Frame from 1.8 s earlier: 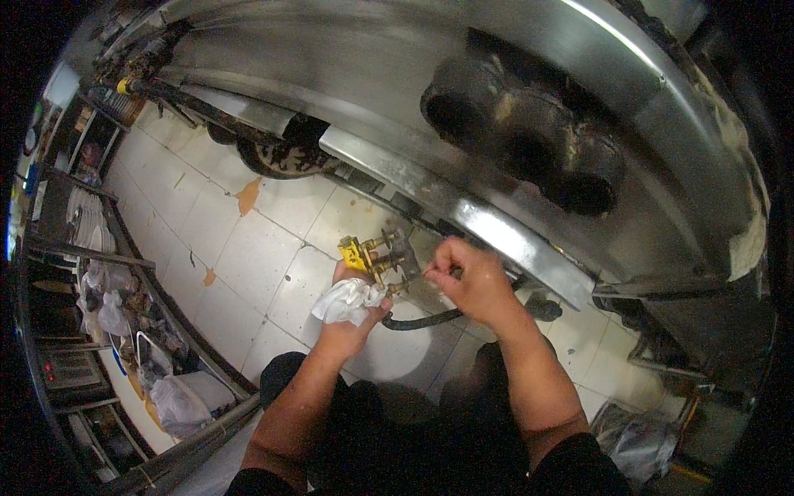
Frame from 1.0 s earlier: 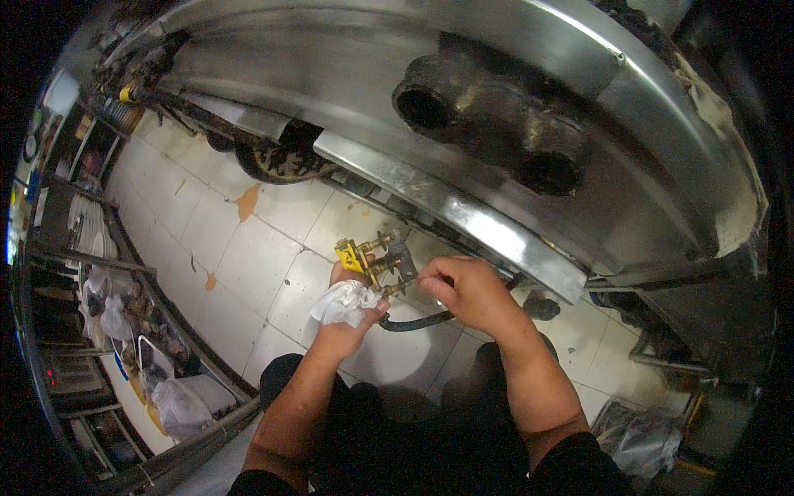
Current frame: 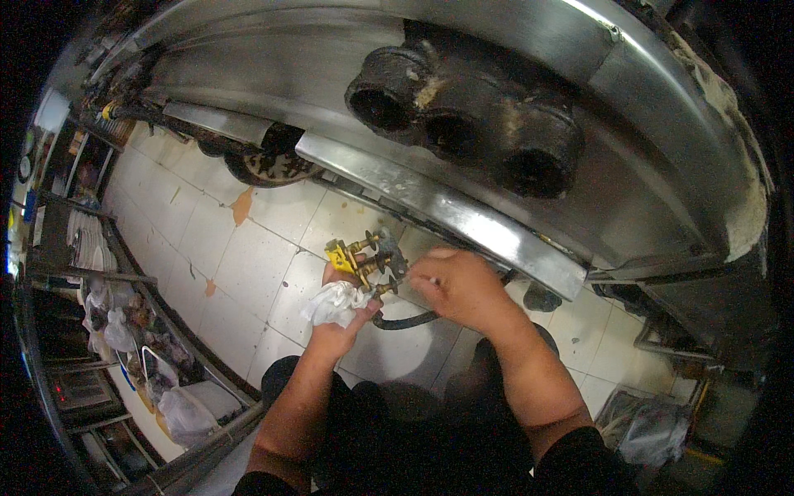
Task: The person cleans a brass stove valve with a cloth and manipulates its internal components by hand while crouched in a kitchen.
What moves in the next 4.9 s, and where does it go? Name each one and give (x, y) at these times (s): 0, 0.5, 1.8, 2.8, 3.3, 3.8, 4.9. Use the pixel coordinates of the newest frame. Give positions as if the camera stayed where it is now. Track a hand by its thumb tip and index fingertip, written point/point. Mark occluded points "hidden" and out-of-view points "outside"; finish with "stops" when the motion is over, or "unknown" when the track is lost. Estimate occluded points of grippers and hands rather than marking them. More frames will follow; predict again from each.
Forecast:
brass gas valve assembly with yellow handles and hose: (367, 263) (359, 266) (370, 262) (381, 291) (377, 275) (365, 280) (368, 298)
crumpled white cloth: (335, 304) (326, 307) (347, 312) (343, 309) (355, 308) (319, 287) (324, 296)
thin metal cleaning needle: (402, 283) (435, 283) (366, 299) (406, 252) (406, 246) (415, 259) (432, 281)
left hand: (374, 305)/(361, 276) (370, 306)/(355, 276) (366, 309)/(380, 272) (364, 315)/(330, 249) (390, 318)/(323, 250) (359, 289)/(318, 246) (329, 299)/(329, 248)
right hand: (421, 280)/(420, 275) (455, 263)/(455, 259) (372, 303)/(378, 302) (419, 241)/(421, 234) (420, 239)/(422, 238) (427, 251)/(430, 245) (445, 286)/(449, 281)

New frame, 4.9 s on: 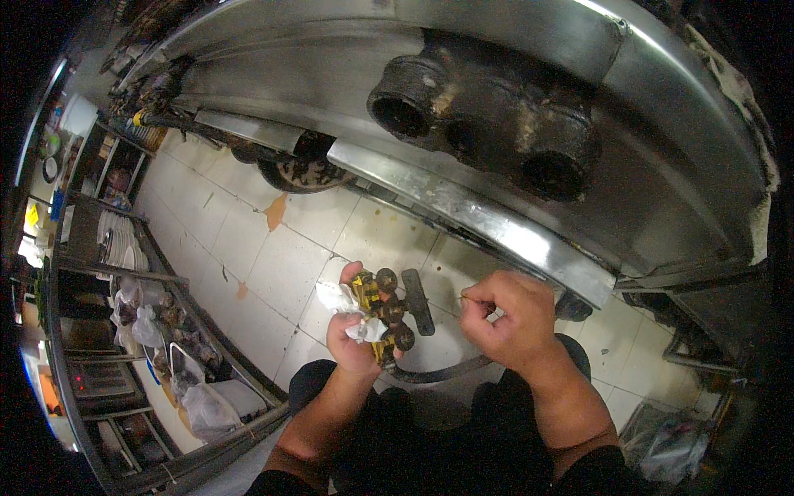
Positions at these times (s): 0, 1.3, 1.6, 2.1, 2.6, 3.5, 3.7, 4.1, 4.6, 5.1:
thin metal cleaning needle: (455, 298) (449, 302) (448, 301) (447, 303) (449, 303) (448, 299) (448, 300) (432, 303) (438, 307) (432, 301)
left hand: (352, 312)/(355, 260) (350, 314)/(351, 262) (351, 319)/(356, 263) (350, 318)/(350, 263) (352, 317)/(350, 263) (349, 316)/(349, 261) (350, 316)/(349, 261) (364, 320)/(357, 266) (383, 321)/(359, 266) (389, 326)/(364, 272)
right hand: (470, 302)/(473, 298) (460, 316)/(464, 305) (460, 313)/(465, 304) (464, 311)/(468, 305) (459, 317)/(464, 309) (464, 304)/(467, 299) (465, 304)/(468, 300) (448, 311)/(450, 307) (455, 298)/(455, 291) (449, 291)/(455, 288)

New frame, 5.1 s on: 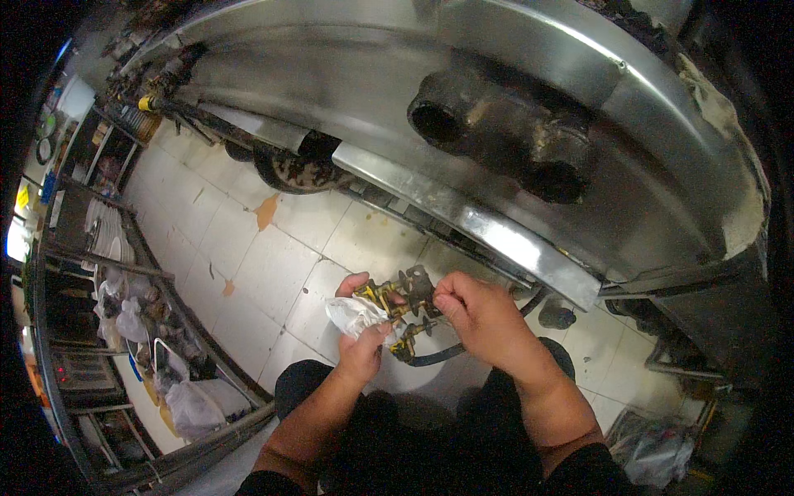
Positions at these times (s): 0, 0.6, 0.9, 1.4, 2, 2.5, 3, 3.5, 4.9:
thin metal cleaning needle: (428, 303) (432, 298) (424, 299) (429, 297) (426, 299) (442, 295) (432, 303) (442, 297) (445, 289)
left hand: (385, 326)/(361, 273) (387, 325)/(362, 274) (386, 321)/(361, 270) (386, 324)/(362, 273) (403, 326)/(372, 274) (404, 328)/(371, 277) (408, 327)/(373, 277) (407, 324)/(371, 276) (401, 322)/(370, 273)

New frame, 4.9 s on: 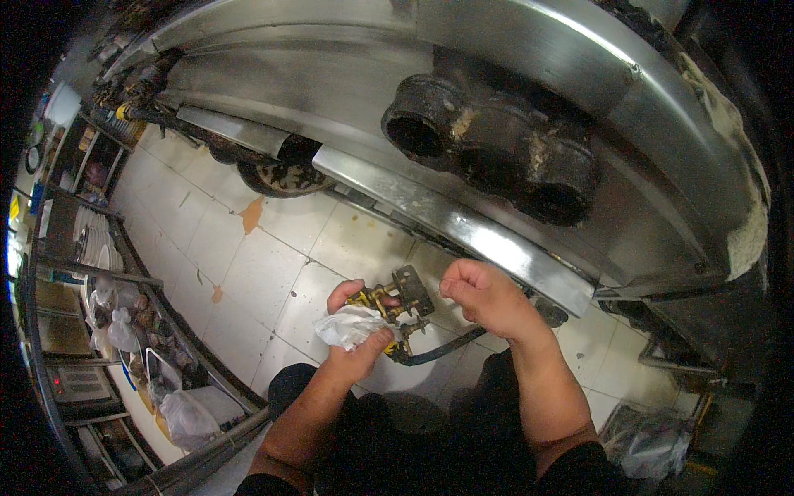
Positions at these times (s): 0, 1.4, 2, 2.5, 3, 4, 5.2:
brass gas valve assembly with yellow handles and hose: (393, 308) (391, 314) (388, 313) (391, 295) (383, 288) (381, 288) (382, 309)
thin metal cleaning needle: (434, 295) (428, 305) (458, 287) (397, 317) (405, 318) (411, 309) (441, 305)
left hand: (390, 330)/(357, 281) (378, 338)/(348, 283) (381, 337)/(351, 281) (385, 326)/(389, 283) (382, 311)/(393, 302) (375, 305)/(385, 293) (333, 301)/(336, 259)
right hand: (442, 286)/(446, 295) (442, 299)/(449, 301) (467, 279)/(470, 284) (407, 315)/(409, 325) (415, 320)/(412, 311) (422, 310)/(428, 309) (462, 296)/(467, 295)

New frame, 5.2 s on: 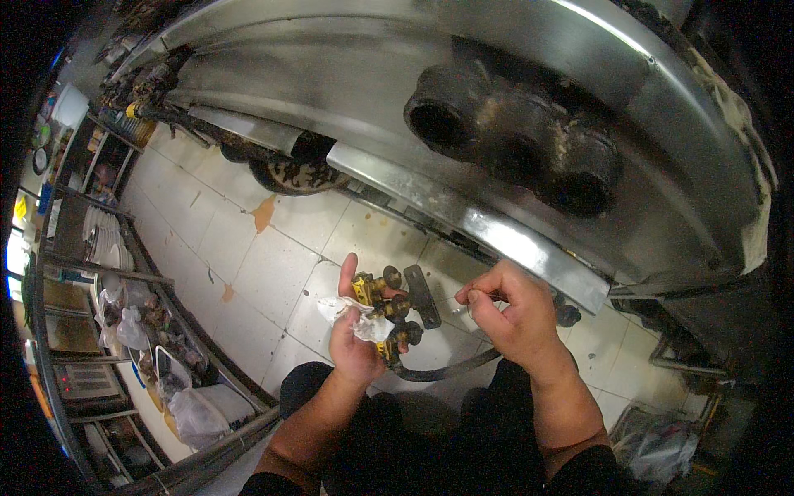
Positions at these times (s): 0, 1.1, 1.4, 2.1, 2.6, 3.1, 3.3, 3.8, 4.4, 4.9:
left hand: (346, 300)/(348, 258) (344, 300)/(351, 258) (343, 301)/(351, 259) (343, 304)/(351, 259) (350, 308)/(352, 260) (342, 306)/(351, 259) (341, 304)/(350, 260) (341, 303)/(350, 259) (348, 310)/(350, 261) (374, 313)/(361, 262)
right hand: (476, 295)/(480, 294) (479, 310)/(488, 309) (477, 311)/(486, 311) (476, 316)/(485, 314) (473, 318)/(481, 316) (475, 313)/(481, 313) (474, 314)/(482, 314) (474, 313)/(481, 311) (473, 315)/(482, 315) (456, 312)/(464, 312)

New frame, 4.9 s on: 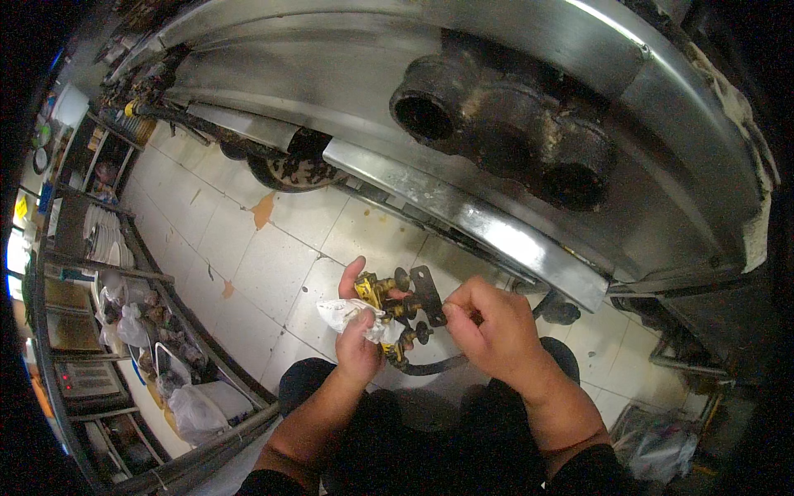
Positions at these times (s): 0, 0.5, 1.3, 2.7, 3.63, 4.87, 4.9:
brass gas valve assembly with yellow handles and hose: (399, 309) (403, 311) (405, 307) (410, 308) (410, 306) (428, 293) (429, 293)
crumpled white cloth: (351, 316) (354, 322) (360, 318) (371, 327) (369, 327) (380, 334) (379, 334)
thin metal cleaning needle: (438, 308) (441, 312) (432, 309) (437, 308) (440, 306) (389, 335) (388, 335)
left hand: (369, 309)/(357, 258) (381, 318)/(366, 262) (383, 322)/(367, 262) (397, 332)/(374, 269) (390, 334)/(369, 268) (406, 325)/(417, 284) (404, 325)/(418, 285)
right hand: (452, 308)/(460, 308) (452, 304)/(459, 309) (449, 303)/(452, 304) (452, 303)/(458, 300) (455, 301)/(460, 299) (412, 337)/(419, 327) (413, 337)/(419, 327)

